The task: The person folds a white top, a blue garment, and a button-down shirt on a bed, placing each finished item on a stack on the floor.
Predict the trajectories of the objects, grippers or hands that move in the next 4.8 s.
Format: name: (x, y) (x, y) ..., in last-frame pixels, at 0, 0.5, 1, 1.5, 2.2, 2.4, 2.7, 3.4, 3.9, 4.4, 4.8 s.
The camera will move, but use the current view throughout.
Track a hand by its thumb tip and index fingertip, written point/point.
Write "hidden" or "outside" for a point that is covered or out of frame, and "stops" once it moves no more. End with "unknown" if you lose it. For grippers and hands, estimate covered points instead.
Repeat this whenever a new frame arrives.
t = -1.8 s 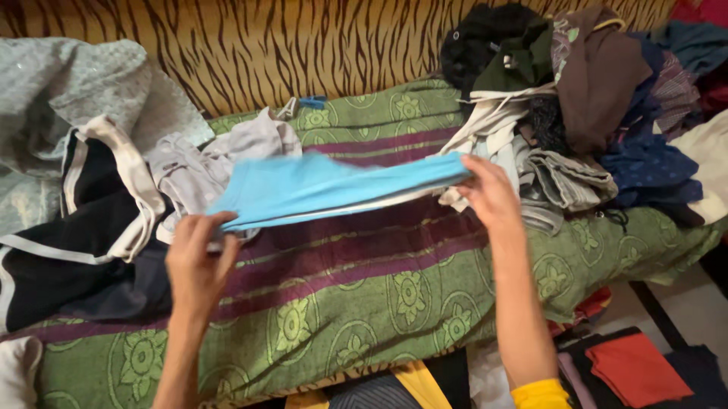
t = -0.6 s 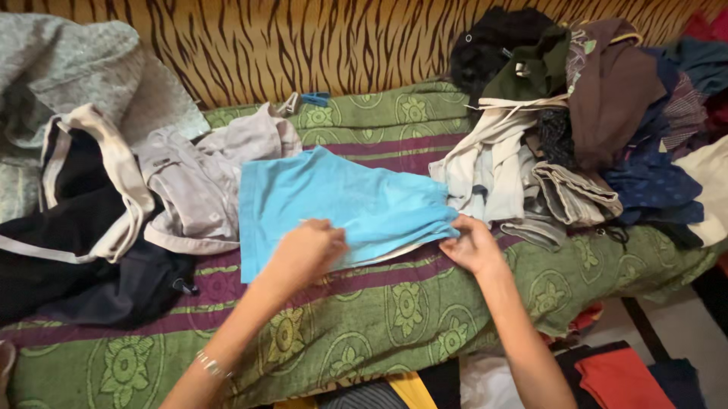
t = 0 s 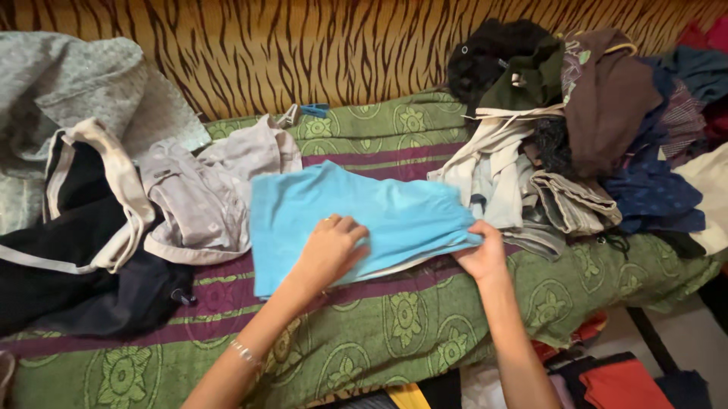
light blue shorts: (353, 225) (334, 231) (326, 220) (337, 229) (343, 227) (317, 230) (314, 230) (314, 230) (311, 230) (327, 227) (328, 225)
left hand: (369, 255)/(363, 238) (350, 212)/(350, 198) (353, 218)/(353, 200) (359, 208)/(359, 182) (342, 207)/(343, 207) (281, 182)/(301, 192) (298, 190)/(306, 189) (300, 206)/(275, 206) (315, 226)/(283, 229) (323, 208)/(330, 200) (318, 209)/(324, 202)
right hand: (471, 228)/(459, 215) (385, 233)/(390, 202) (356, 260)/(364, 215) (413, 263)/(394, 228) (389, 255)/(381, 224) (319, 280)/(309, 244) (318, 248)/(311, 226) (302, 250)/(302, 217) (318, 237)/(317, 206) (346, 224)/(357, 202) (353, 198)/(367, 176)

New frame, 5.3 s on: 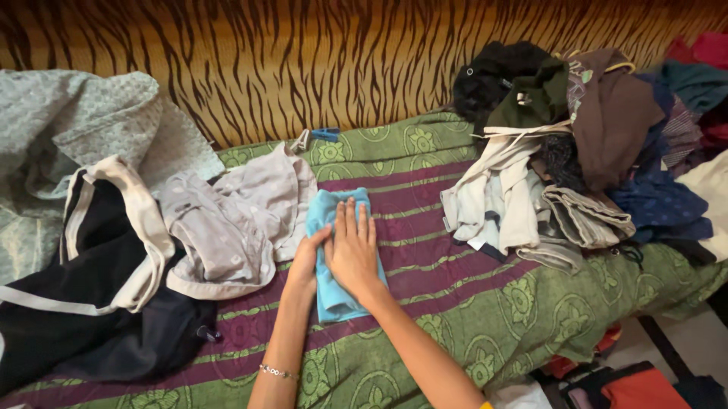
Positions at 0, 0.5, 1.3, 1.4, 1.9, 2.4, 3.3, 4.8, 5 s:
light blue shorts: (344, 256) (346, 255) (347, 255) (348, 257) (417, 264) outside outside hidden hidden
pale grey button-down shirt: (237, 222) (237, 222) (237, 222) (237, 222) (237, 222) hidden hidden (311, 203) (302, 222)
left hand: (325, 225)/(337, 221) (326, 224)/(339, 219) (321, 224)/(335, 219) (322, 224)/(336, 220) (382, 263)/(383, 222) (627, 389)/(687, 379) (594, 299)/(602, 290) (316, 234)/(318, 216) (375, 223)/(377, 221)
right hand: (326, 233)/(343, 201) (329, 235)/(348, 200) (325, 236)/(363, 200) (325, 235)/(364, 201) (375, 263)/(422, 226) outside/(619, 374) outside (380, 258)/(379, 246) (353, 259)/(354, 239)

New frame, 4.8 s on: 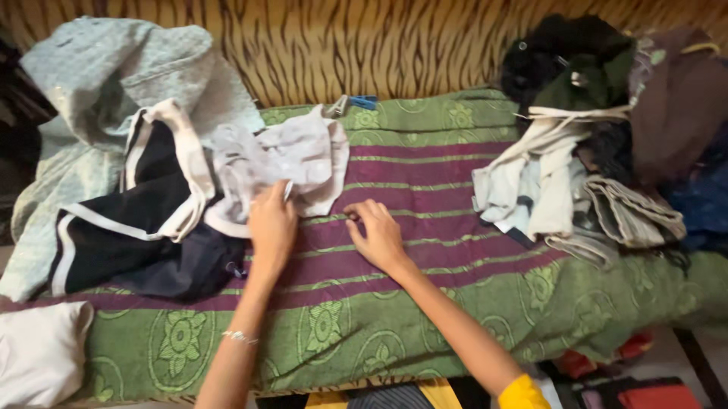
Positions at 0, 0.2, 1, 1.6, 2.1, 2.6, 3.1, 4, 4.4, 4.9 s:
pale grey button-down shirt: (279, 168) (270, 188) (354, 189) (345, 137) (327, 176) (323, 180) (320, 183) (310, 188) (316, 204) (326, 228)
left hand: (288, 200)/(289, 182) (347, 187)/(349, 186) (297, 207)/(301, 191) (191, 134)/(104, 104) (268, 176)/(256, 157) (266, 275)/(237, 248) (186, 247)/(184, 244) (281, 235)/(252, 217) (283, 277)/(284, 256) (303, 159)/(310, 153)
right hand: (351, 220)/(350, 208) (326, 223)/(326, 204) (348, 221)/(350, 209) (460, 125)/(474, 105) (370, 141)/(374, 127) (431, 188)/(454, 174) (444, 195)/(462, 181) (375, 200)/(373, 173) (401, 232)/(387, 213) (338, 164)/(358, 158)

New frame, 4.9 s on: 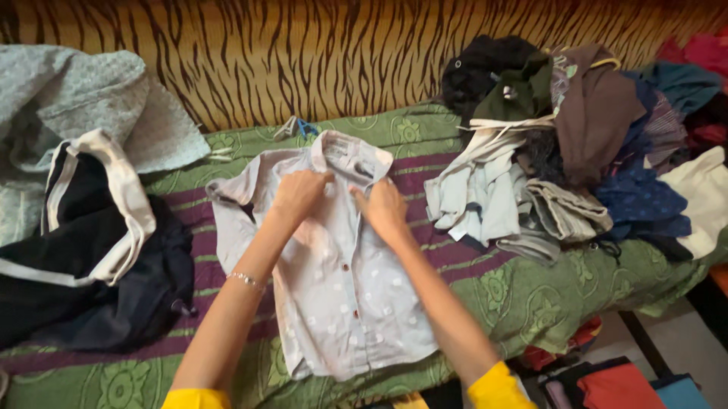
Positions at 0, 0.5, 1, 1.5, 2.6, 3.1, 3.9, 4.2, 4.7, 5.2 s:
left hand: (322, 185)/(329, 179) (316, 196)/(331, 184) (325, 182)/(322, 155) (334, 199)/(332, 197) (332, 192)/(333, 188) (332, 191)/(328, 190) (331, 193)/(330, 193) (329, 192)/(326, 189) (325, 194)/(325, 191) (336, 227)/(335, 224)
right hand: (355, 193)/(374, 188) (352, 196)/(357, 182) (351, 207)/(359, 183) (351, 192)/(355, 188) (343, 198)/(345, 196) (340, 197)/(342, 198) (346, 195)/(343, 197) (348, 193)/(343, 194) (348, 207)/(351, 204) (353, 226)/(359, 228)

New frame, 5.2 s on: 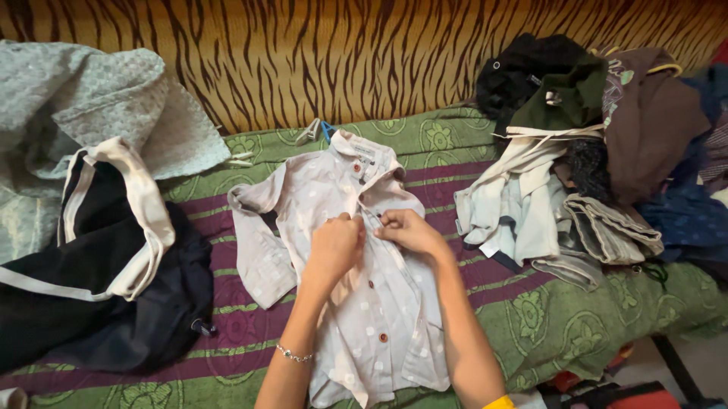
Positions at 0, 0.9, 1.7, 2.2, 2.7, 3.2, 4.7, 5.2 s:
pale grey button-down shirt: (358, 268) (358, 267) (357, 264) (358, 264) (357, 264) (357, 265) (353, 223) (355, 223)
left hand: (359, 233)/(358, 230) (358, 201)/(355, 199) (359, 198)/(360, 195) (358, 198)/(360, 195) (360, 198)/(358, 197) (358, 195)/(349, 190) (359, 227)/(355, 206) (347, 252)/(349, 247)
right hand: (375, 231)/(381, 233) (367, 203)/(366, 200) (372, 197)/(370, 197) (368, 203)/(369, 201) (363, 205)/(367, 201) (371, 199)/(368, 199) (369, 197)/(369, 178) (391, 191)/(390, 182)

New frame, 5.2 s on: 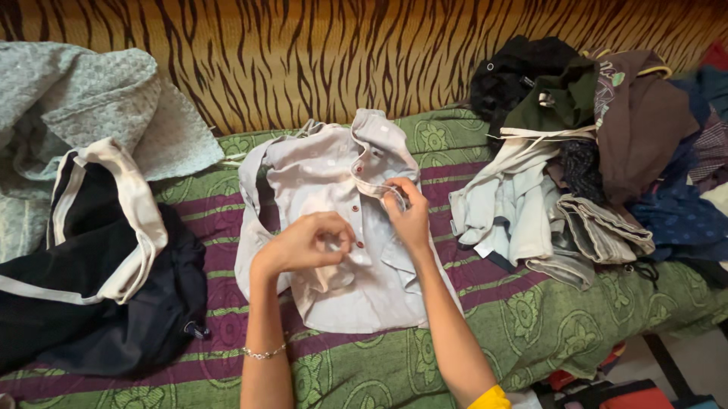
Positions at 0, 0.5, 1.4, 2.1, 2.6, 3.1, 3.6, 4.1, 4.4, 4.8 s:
left hand: (343, 256)/(345, 252) (353, 210)/(351, 205) (356, 210)/(355, 208) (350, 203)/(351, 202) (352, 201)/(352, 202) (352, 200)/(343, 193) (347, 197)/(339, 196) (361, 217)/(357, 210) (358, 228)/(358, 220) (354, 218)/(353, 218)
right hand: (386, 195)/(385, 186) (374, 204)/(376, 196) (376, 200)/(381, 196) (363, 204)/(363, 201) (359, 209)/(363, 206) (362, 204)/(364, 204) (368, 201)/(368, 200) (377, 204)/(379, 196) (366, 223)/(374, 212) (367, 229)/(374, 219)

